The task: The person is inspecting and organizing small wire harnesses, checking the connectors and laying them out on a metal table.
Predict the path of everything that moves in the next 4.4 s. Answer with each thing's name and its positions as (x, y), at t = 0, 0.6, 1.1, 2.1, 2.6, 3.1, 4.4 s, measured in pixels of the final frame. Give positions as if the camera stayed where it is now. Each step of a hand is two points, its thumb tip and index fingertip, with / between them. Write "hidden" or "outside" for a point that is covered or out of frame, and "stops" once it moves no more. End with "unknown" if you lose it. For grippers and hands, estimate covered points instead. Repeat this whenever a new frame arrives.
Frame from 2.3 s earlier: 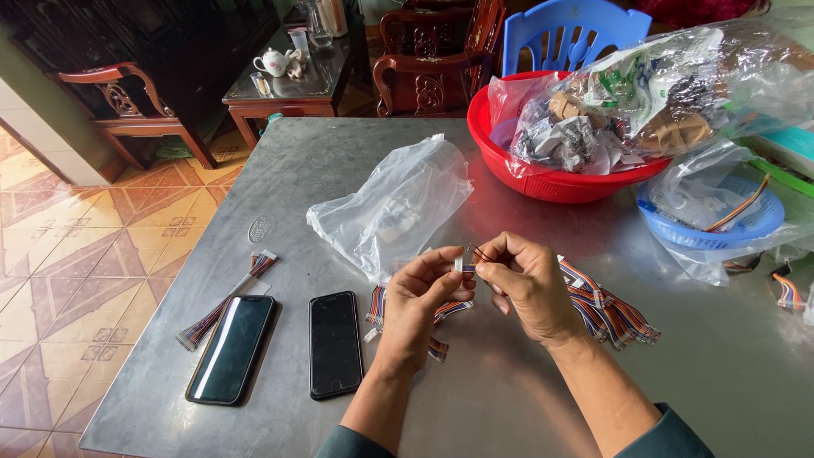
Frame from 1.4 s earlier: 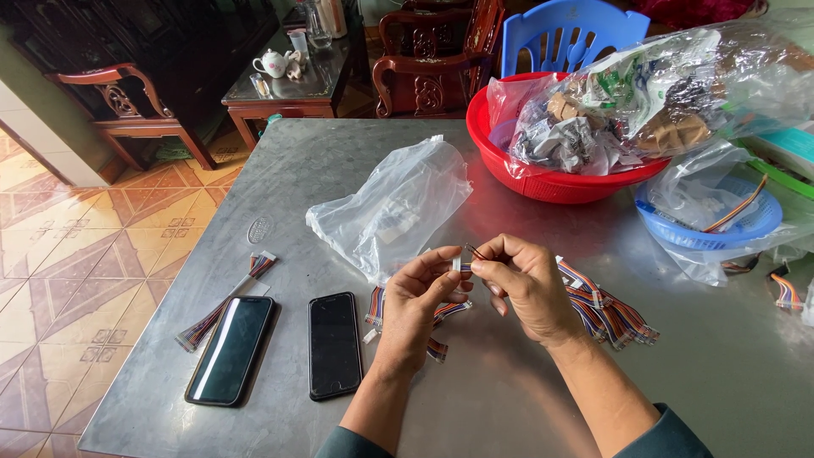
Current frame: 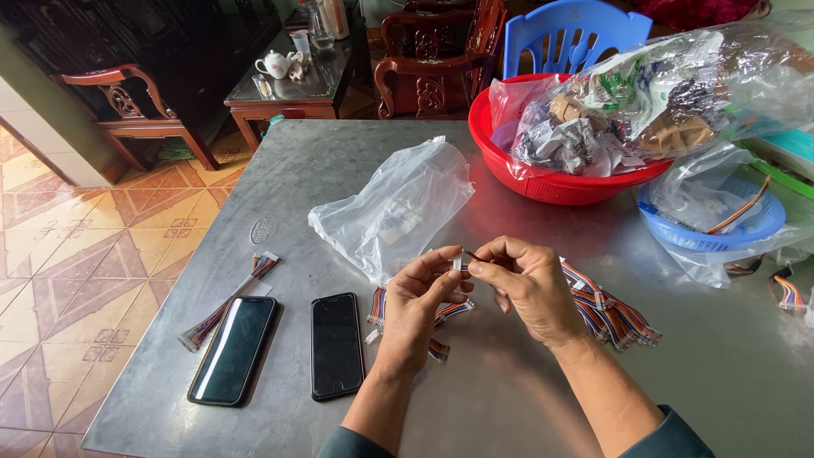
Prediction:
right hand: (471, 266)/(474, 268) (487, 242)/(468, 263) (464, 272)/(466, 273) (477, 270)/(483, 272) (477, 273)/(484, 275) (478, 266)/(483, 273) (471, 267)/(476, 269)

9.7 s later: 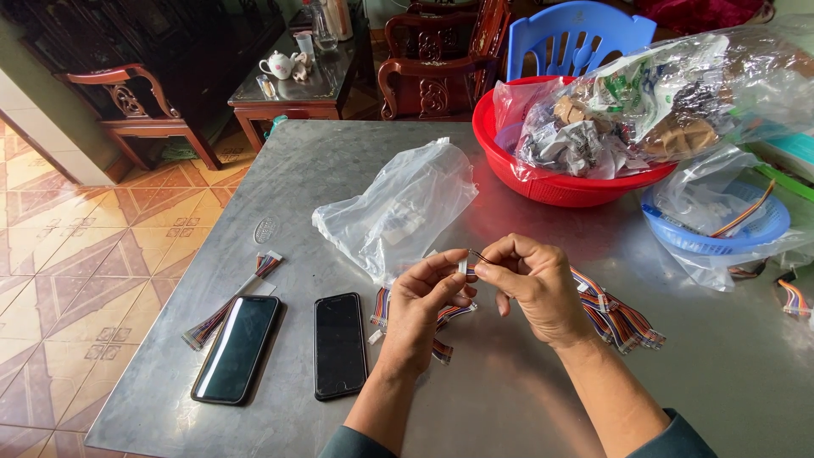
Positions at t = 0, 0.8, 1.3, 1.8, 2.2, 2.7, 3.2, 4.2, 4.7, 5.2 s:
right hand: (475, 270)/(480, 270) (489, 249)/(478, 262) (473, 270)/(475, 273) (466, 276)/(469, 274) (479, 262)/(482, 268) stops

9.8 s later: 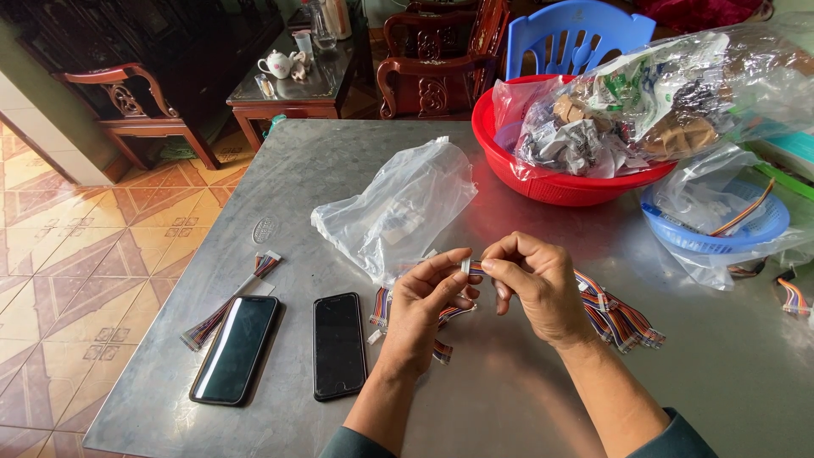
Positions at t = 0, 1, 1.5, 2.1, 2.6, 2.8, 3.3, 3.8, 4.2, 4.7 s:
multicolored wire harness: (480, 268) (478, 268) (477, 268) (473, 267) (495, 263) (537, 269) hidden hidden hidden hidden
bunch of loose ribbon wires: (430, 313) (430, 313) (430, 313) (430, 313) (430, 313) (430, 313) (423, 282) (456, 268) (461, 266) (462, 261)
left hand: (465, 275)/(467, 251) (463, 273)/(465, 250) (463, 274)/(468, 254) (455, 271)/(461, 251) (443, 264)/(439, 234) (427, 262)/(428, 241) (376, 281)/(386, 247) (389, 280)/(399, 247) (396, 281)/(400, 248) (429, 267)/(436, 258)
right hand: (483, 264)/(486, 271) (481, 260)/(480, 269) (482, 261)/(480, 273) (473, 271)/(477, 282) (485, 264)/(484, 264) (528, 277)/(529, 272) (408, 359)/(381, 324) (402, 327)/(392, 314) (406, 328)/(400, 320) (493, 296)/(488, 278)

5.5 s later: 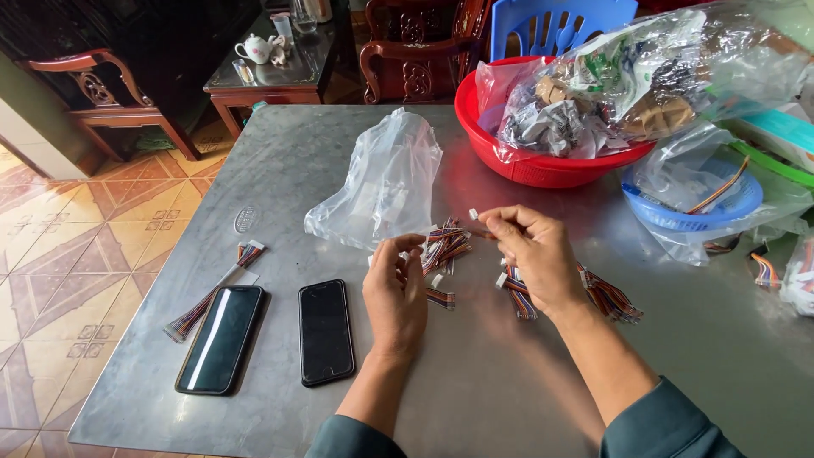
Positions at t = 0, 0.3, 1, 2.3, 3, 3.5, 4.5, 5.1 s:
multicolored wire harness: (490, 237) (460, 246) (456, 247) (477, 247) (480, 241) (455, 239) (471, 250) (473, 254)
left hand: (412, 255)/(421, 241) (459, 259)/(454, 259) (463, 270)/(460, 271) (465, 274)/(461, 275) (475, 277)/(458, 256) (451, 269)/(454, 271) (466, 274)/(465, 277) (476, 279)/(481, 273)
right hand: (492, 220)/(483, 220) (474, 237)/(468, 227) (455, 243)/(452, 246) (460, 239)/(479, 262) (463, 236)/(474, 258) (459, 242)/(452, 252) (463, 241)/(468, 248) (470, 237)/(484, 254)

